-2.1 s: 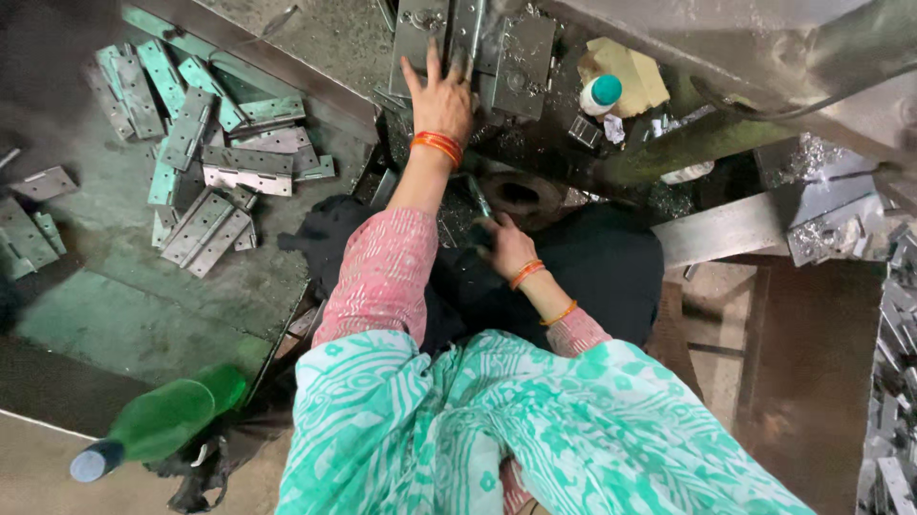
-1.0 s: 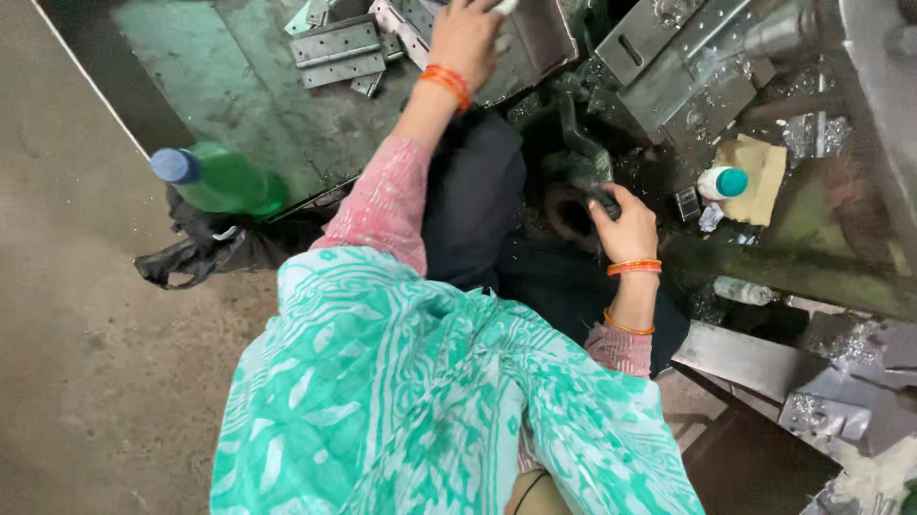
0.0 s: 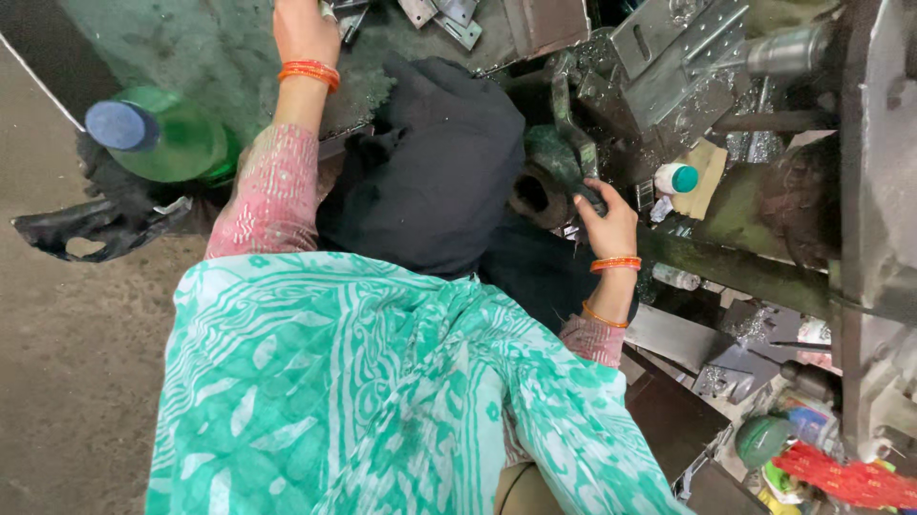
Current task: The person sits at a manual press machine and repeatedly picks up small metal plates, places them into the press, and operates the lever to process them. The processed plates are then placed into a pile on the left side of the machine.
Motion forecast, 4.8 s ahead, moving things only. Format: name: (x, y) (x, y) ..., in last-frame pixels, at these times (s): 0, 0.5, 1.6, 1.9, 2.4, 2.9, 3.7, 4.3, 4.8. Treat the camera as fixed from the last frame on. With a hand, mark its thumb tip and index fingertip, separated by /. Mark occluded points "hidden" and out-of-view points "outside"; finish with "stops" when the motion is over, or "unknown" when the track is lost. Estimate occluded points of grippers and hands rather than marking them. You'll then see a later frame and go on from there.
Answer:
press lever with black grip: (592, 199) (576, 194) (524, 213) (546, 196) (514, 213) (530, 206) (512, 218) (539, 200) (543, 192)
steel hinge plate: outside outside (649, 68) (655, 65) (655, 68) (664, 53) (672, 54) (682, 40) (702, 20)
right hand: (577, 198)/(589, 181) (562, 196)/(576, 178) (509, 216)/(528, 195) (532, 206)/(550, 184) (500, 218)/(517, 193) (518, 214)/(537, 188) (501, 218)/(520, 194) (524, 211)/(544, 188) (530, 203)/(548, 179)

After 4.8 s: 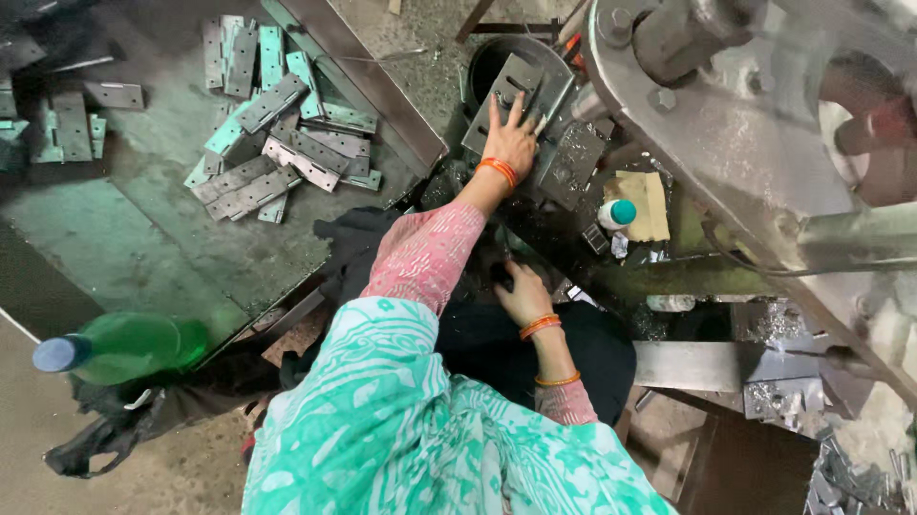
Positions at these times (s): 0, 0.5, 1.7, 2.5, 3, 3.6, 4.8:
press lever with black grip: (503, 275) (490, 298) (501, 271) (500, 260) (520, 292) (520, 292) (484, 303)
steel hinge plate: (546, 103) (537, 126) (531, 131) (525, 140) (569, 187) (519, 157) (527, 149)
left hand: (538, 139)/(545, 113) (536, 145)/(538, 127) (521, 170)/(520, 154) (507, 180)/(517, 160) (541, 171)/(543, 155) (503, 204)/(510, 169) (516, 184)/(522, 154)
right hand: (496, 288)/(505, 261) (484, 309)/(493, 283) (495, 283)/(505, 258) (488, 263)/(496, 245) (571, 205)/(589, 193) (513, 238)/(521, 212) (474, 308)/(482, 280)

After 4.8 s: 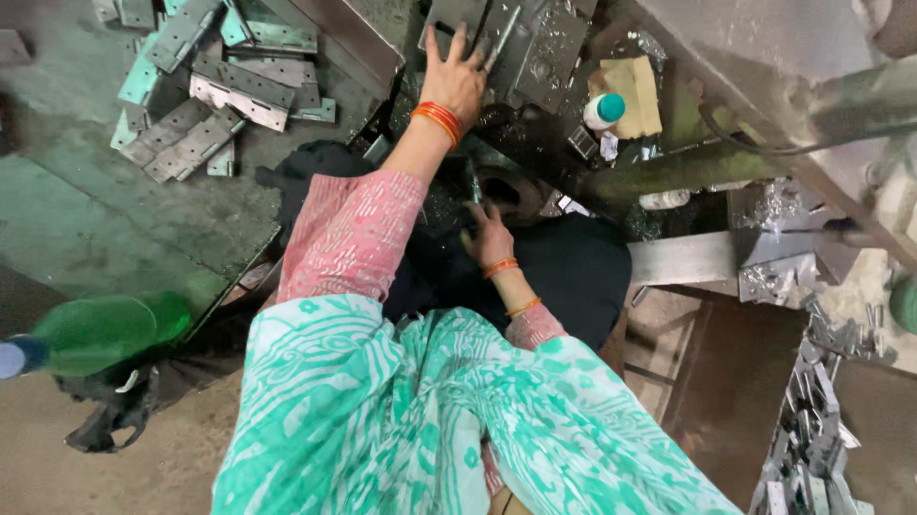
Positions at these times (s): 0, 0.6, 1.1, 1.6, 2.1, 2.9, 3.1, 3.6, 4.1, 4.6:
press lever with black grip: (471, 225) (474, 226) (484, 203) (489, 201) (474, 228) (504, 177) (503, 177) (490, 182) (483, 188) (483, 196)
steel hinge plate: (496, 42) (499, 26) (508, 10) (497, 30) (497, 22) hidden hidden hidden hidden hidden
steel hinge plate: (195, 145) (195, 145) (195, 145) (195, 145) (195, 145) (168, 155) (167, 156) (245, 111) (489, 50) (500, 32)
left hand: (489, 86)/(491, 48) (490, 61)/(495, 29) (500, 41)/(508, 16) (499, 53)/(503, 23) (509, 36)/outside (234, 130)/(219, 101) (238, 137)/(225, 102) (266, 113)/(227, 77) (482, 123)/(491, 74) (500, 107)/(510, 62)
right hand: (462, 231)/(466, 201) (462, 235)/(467, 204) (481, 224)/(488, 191) (483, 214)/(489, 184) (465, 234)/(468, 204) (494, 182)/(498, 160) (493, 183)/(497, 161) (480, 190)/(485, 168) (475, 201)/(483, 176) (476, 213)/(486, 186)

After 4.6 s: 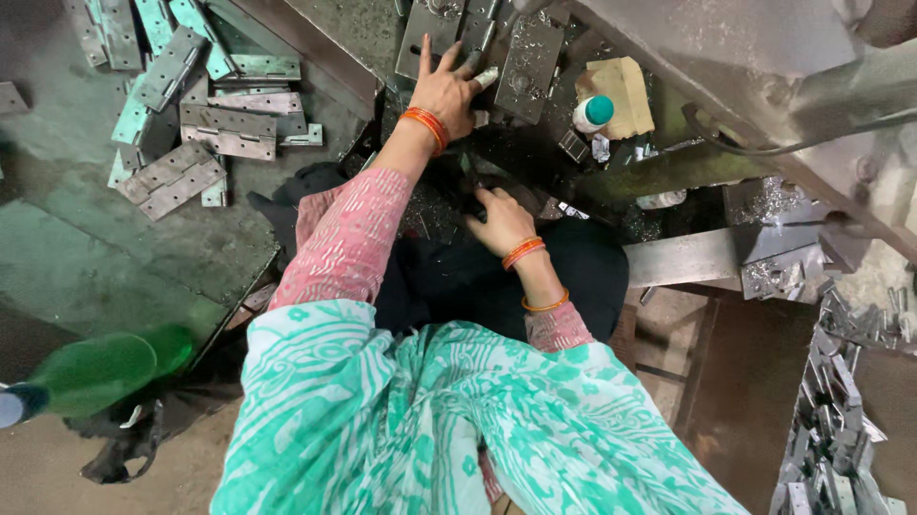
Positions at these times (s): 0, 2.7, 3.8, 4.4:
press lever with black grip: (476, 206) (469, 229) (477, 203) (475, 197)

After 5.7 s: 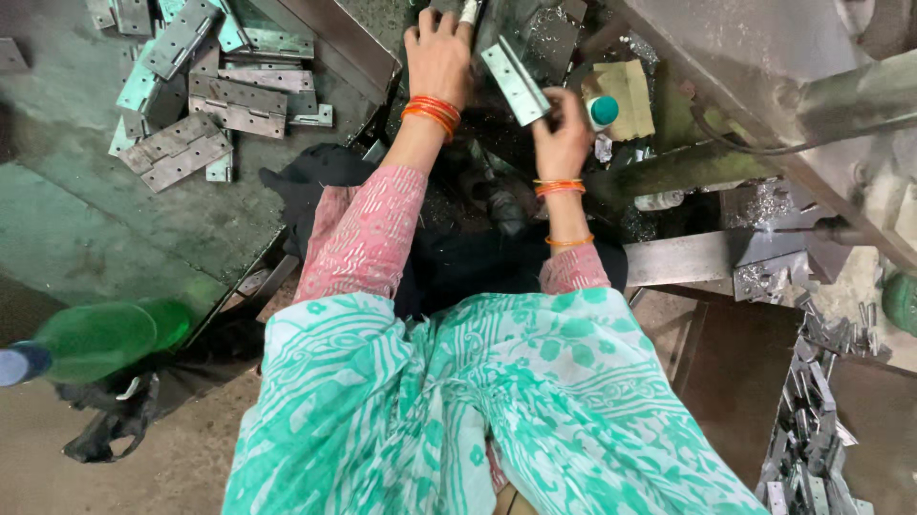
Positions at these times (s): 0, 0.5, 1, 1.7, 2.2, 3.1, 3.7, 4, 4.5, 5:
press lever with black grip: (506, 212) (506, 212) (470, 228) (475, 224) (470, 230) (483, 221) (498, 189) (495, 186) (482, 192) (476, 196)
steel hinge plate: (514, 80) (489, 55) (490, 45) (489, 35) (495, 29) (500, 17) hidden hidden hidden hidden
steel hinge plate: (238, 106) (238, 106) (238, 106) (238, 106) (238, 106) (238, 106) (248, 80) (240, 81) (326, 21) (492, 67)
left hand: (480, 59)/(474, 27) (488, 116)/(477, 77) (480, 91)/(478, 66) (486, 63)/(487, 45) (497, 55)/(500, 34) (493, 48)/(492, 30) (264, 101)/(274, 59) (262, 92)/(279, 64) (341, 32)/outside (479, 139)/(481, 80)
right hand: (533, 113)/(545, 90) (490, 174)/(496, 147) (462, 237)/(468, 205) (467, 234)/(472, 200) (459, 239)/(463, 208) (471, 227)/(473, 193) (489, 195)/(491, 172) (487, 192)/(490, 169) (472, 201)/(477, 177) (470, 210)/(475, 182)

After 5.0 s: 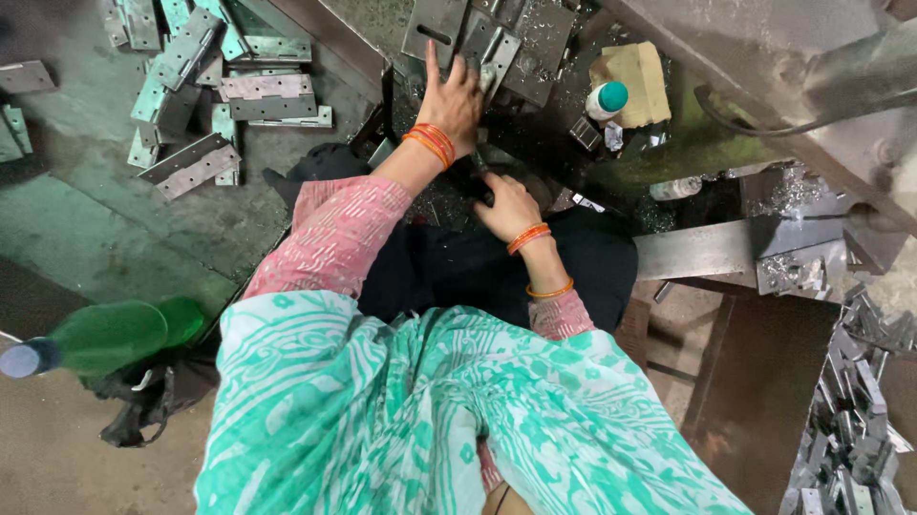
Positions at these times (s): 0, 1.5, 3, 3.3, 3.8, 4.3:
press lever with black grip: (480, 190) (478, 225) (477, 224) (489, 193) (488, 186) (514, 212)
steel hinge plate: (489, 57) (484, 21) hidden (487, 20) (481, 40) (514, 77)
left hand: (483, 131)/(484, 71) (497, 51)/(489, 28) unknown
right hand: (477, 205)/(481, 176) (469, 235)/(471, 205) (473, 236)/(474, 205) (486, 208)/(491, 179) (481, 198)/(488, 171) (523, 132)/(546, 100)

